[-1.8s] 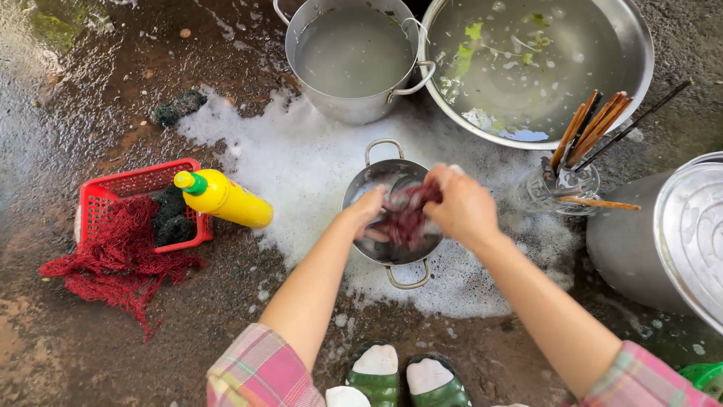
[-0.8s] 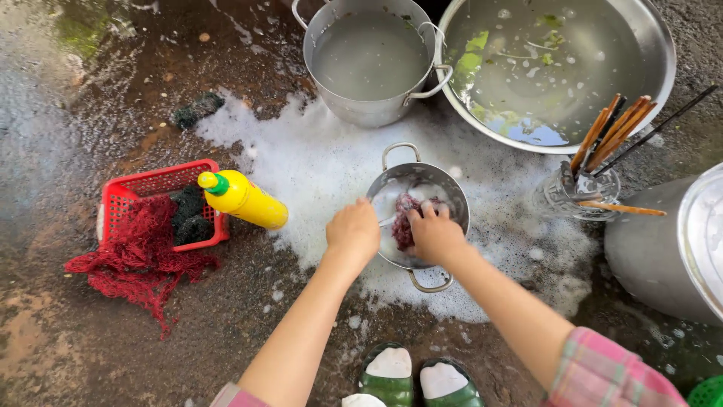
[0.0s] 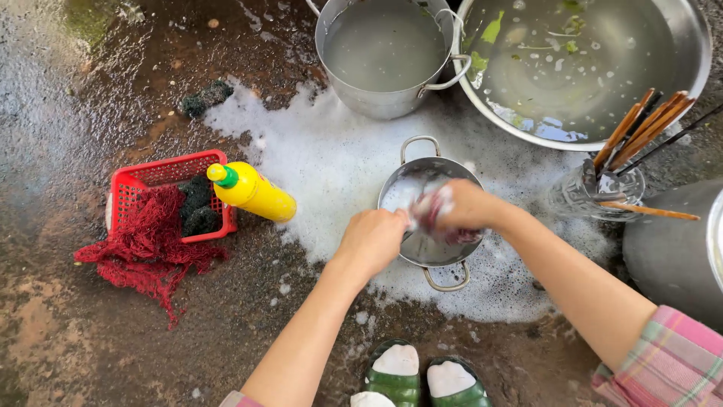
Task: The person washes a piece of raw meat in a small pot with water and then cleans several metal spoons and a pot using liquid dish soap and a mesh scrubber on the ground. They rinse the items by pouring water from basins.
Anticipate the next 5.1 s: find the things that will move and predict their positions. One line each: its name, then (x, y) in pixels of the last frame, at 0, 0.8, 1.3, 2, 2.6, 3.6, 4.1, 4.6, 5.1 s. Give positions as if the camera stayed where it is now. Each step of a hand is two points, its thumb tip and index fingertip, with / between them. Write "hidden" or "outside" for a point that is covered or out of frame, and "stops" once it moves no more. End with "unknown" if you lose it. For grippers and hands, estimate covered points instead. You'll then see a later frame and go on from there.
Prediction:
soapy dark red mesh scrubber: (438, 215) (433, 207) (410, 199) (433, 196) (441, 226) (420, 217) (412, 225) (433, 227) (427, 234)
metal spoon: (411, 222) (422, 225) (359, 211) (415, 216) (412, 225) (412, 186) (373, 239) (420, 221) (414, 226)
left hand: (395, 227)/(396, 224) (410, 186)/(410, 183) (338, 187)/(352, 188) (404, 224)/(408, 228) (404, 228)/(397, 234) (411, 178)/(414, 174) (381, 225)/(391, 218) (410, 229)/(412, 229) (409, 231)/(399, 236)
right hand: (432, 226)/(413, 216) (429, 201)/(426, 172) (419, 227)/(411, 204) (438, 234)/(424, 196) (436, 231)/(425, 211) (422, 224)/(413, 195) (415, 226)/(415, 204) (437, 234)/(410, 208) (432, 247)/(427, 227)

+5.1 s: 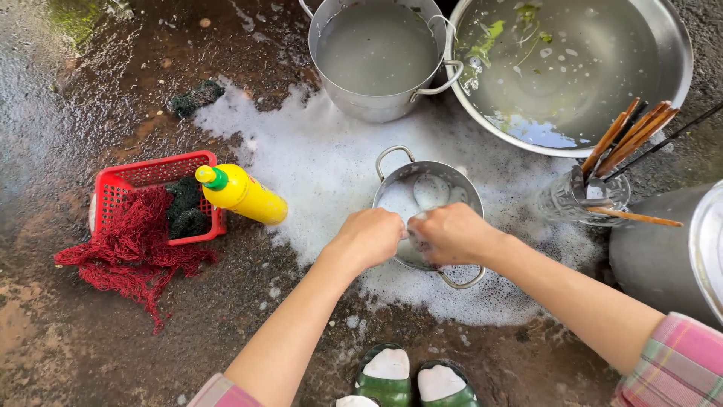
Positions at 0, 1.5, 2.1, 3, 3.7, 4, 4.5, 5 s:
soapy dark red mesh scrubber: (420, 237) (420, 234) (425, 232) (434, 232) (435, 221) (449, 201) (429, 216) (457, 198)
metal spoon: (407, 230) (580, 203) hidden hidden hidden hidden hidden hidden
metal spoon: hidden hidden hidden hidden (388, 222) (403, 225) (405, 232) (408, 227)
left hand: (402, 235)/(392, 240) (403, 202)/(399, 185) (429, 202)/(411, 195) (414, 203)/(405, 199) (401, 207)/(405, 202) (396, 236)/(406, 236) (388, 239)/(389, 237) (393, 235)/(396, 242)
right hand: (425, 251)/(420, 231) (594, 186)/(558, 189) (423, 261)/(431, 222) (442, 256)/(442, 216) (428, 239)/(411, 211) (450, 228)/(458, 174) (426, 242)/(418, 218) (447, 210)/(448, 186)

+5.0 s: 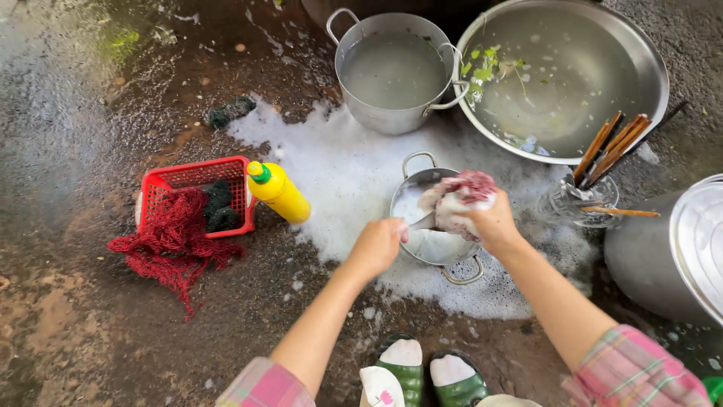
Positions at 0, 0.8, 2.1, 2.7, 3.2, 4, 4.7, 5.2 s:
soapy dark red mesh scrubber: (459, 199) (441, 202) (451, 217) (435, 223) (435, 218) (448, 211) (442, 211) (438, 226)
metal spoon: (416, 223) (373, 187) (422, 225) (424, 217) (419, 195) (616, 189) (618, 168) (618, 168)
left hand: (402, 230)/(404, 237) (350, 171)/(360, 171) (410, 228)/(411, 233) (412, 195)/(406, 197) (422, 191)/(427, 181) (420, 239)/(422, 211) (406, 217)/(404, 220) (401, 236)/(401, 235)
right hand: (450, 206)/(450, 186) (428, 227)/(427, 194) (445, 226)/(438, 218) (435, 203)/(438, 200) (424, 210)/(430, 199) (601, 186)/(539, 179) (459, 230)/(449, 189) (436, 233)/(424, 211)

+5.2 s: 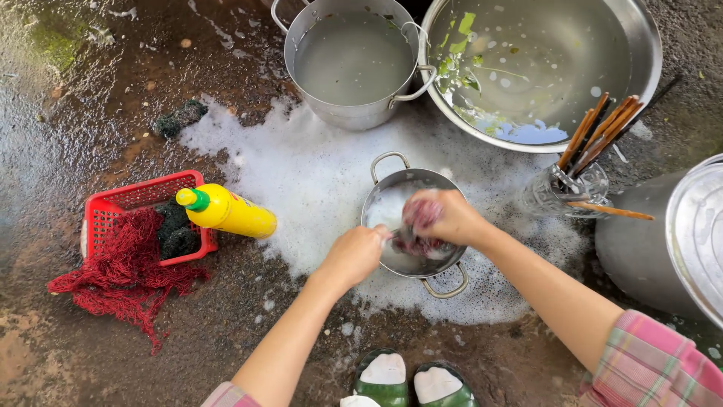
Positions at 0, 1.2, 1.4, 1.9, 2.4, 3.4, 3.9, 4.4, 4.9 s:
soapy dark red mesh scrubber: (421, 224) (396, 204) (392, 214) (415, 220) (416, 231) (408, 225) (410, 220) (428, 235) (428, 235)
metal spoon: (391, 236) (360, 196) (369, 204) (387, 225) (384, 232) (391, 196) (369, 178) (414, 188) (535, 174)
left hand: (381, 240)/(382, 238) (339, 226)/(348, 241) (350, 232)/(357, 244) (376, 238)/(375, 240) (375, 236)/(373, 239) (394, 200)/(403, 189) (365, 172)/(370, 164) (408, 172)/(410, 165) (543, 172)/(548, 165)
right hand: (418, 235)/(403, 212) (400, 214)/(408, 197) (391, 241)/(397, 214) (434, 239)/(405, 194) (422, 229)/(408, 210) (400, 222)/(405, 207) (406, 224)/(414, 199) (524, 186)/(520, 167) (663, 139)/(662, 139)

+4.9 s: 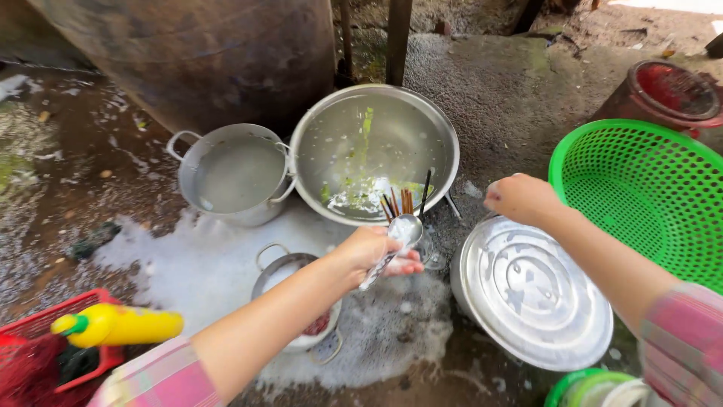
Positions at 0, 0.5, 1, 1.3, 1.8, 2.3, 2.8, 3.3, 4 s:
soapy dark red mesh scrubber: (316, 323) (316, 323) (316, 323) (316, 323) (316, 323) (316, 323) (308, 304) (312, 288) (305, 315)
metal spoon: (452, 206) (481, 192) (513, 177) (455, 236) hidden hidden hidden (441, 280) (441, 280)
metal spoon: (392, 248) (374, 254) (393, 249) (389, 252) (408, 239) (425, 249) stops
left hand: (398, 245)/(406, 237) (383, 251)/(386, 258) (386, 254)/(392, 265) (377, 259)/(386, 266) (384, 253)/(385, 252) (374, 238)/(377, 232) (301, 316)/(302, 310) (328, 300)/(305, 299) (283, 332)/(289, 329)
right hand: (489, 203)/(492, 202) (472, 217)/(474, 215) (555, 181)/(553, 184) (479, 232)/(492, 242) (468, 226)/(476, 204) (467, 230)/(462, 218) (316, 338)/(295, 306) (313, 286)/(318, 261) (320, 307)/(296, 301)

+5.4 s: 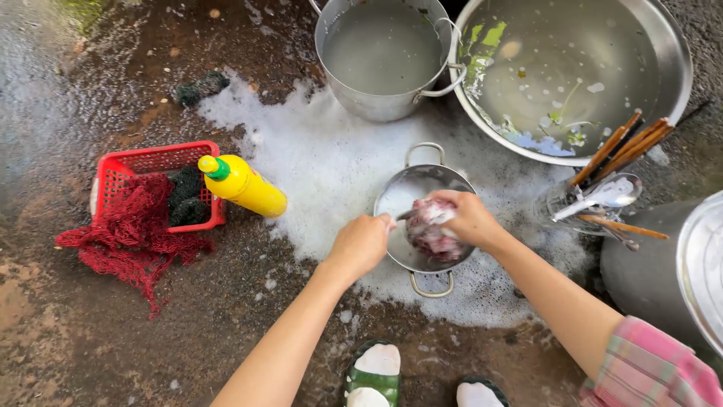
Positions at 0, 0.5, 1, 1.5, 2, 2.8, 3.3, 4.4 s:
soapy dark red mesh scrubber: (433, 227) (444, 203) (455, 192) (432, 219) (426, 217) (434, 215) (446, 193) (430, 201)
metal spoon: (403, 216) (410, 201) (417, 215) (406, 202) (368, 193) (401, 223) (414, 221) (384, 216)
left hand: (386, 231)/(387, 232) (401, 222)/(400, 242) (402, 232)/(407, 245) (397, 208)/(392, 220) (342, 167)/(350, 168) (390, 225)/(393, 229) (405, 226)/(415, 235) (378, 235)/(384, 223)
right hand: (438, 223)/(422, 203) (449, 197)/(449, 174) (456, 194)/(468, 166) (428, 212)/(428, 202) (423, 254)/(413, 232) (437, 225)/(418, 205) (444, 191)/(436, 178) (444, 207)/(442, 174)

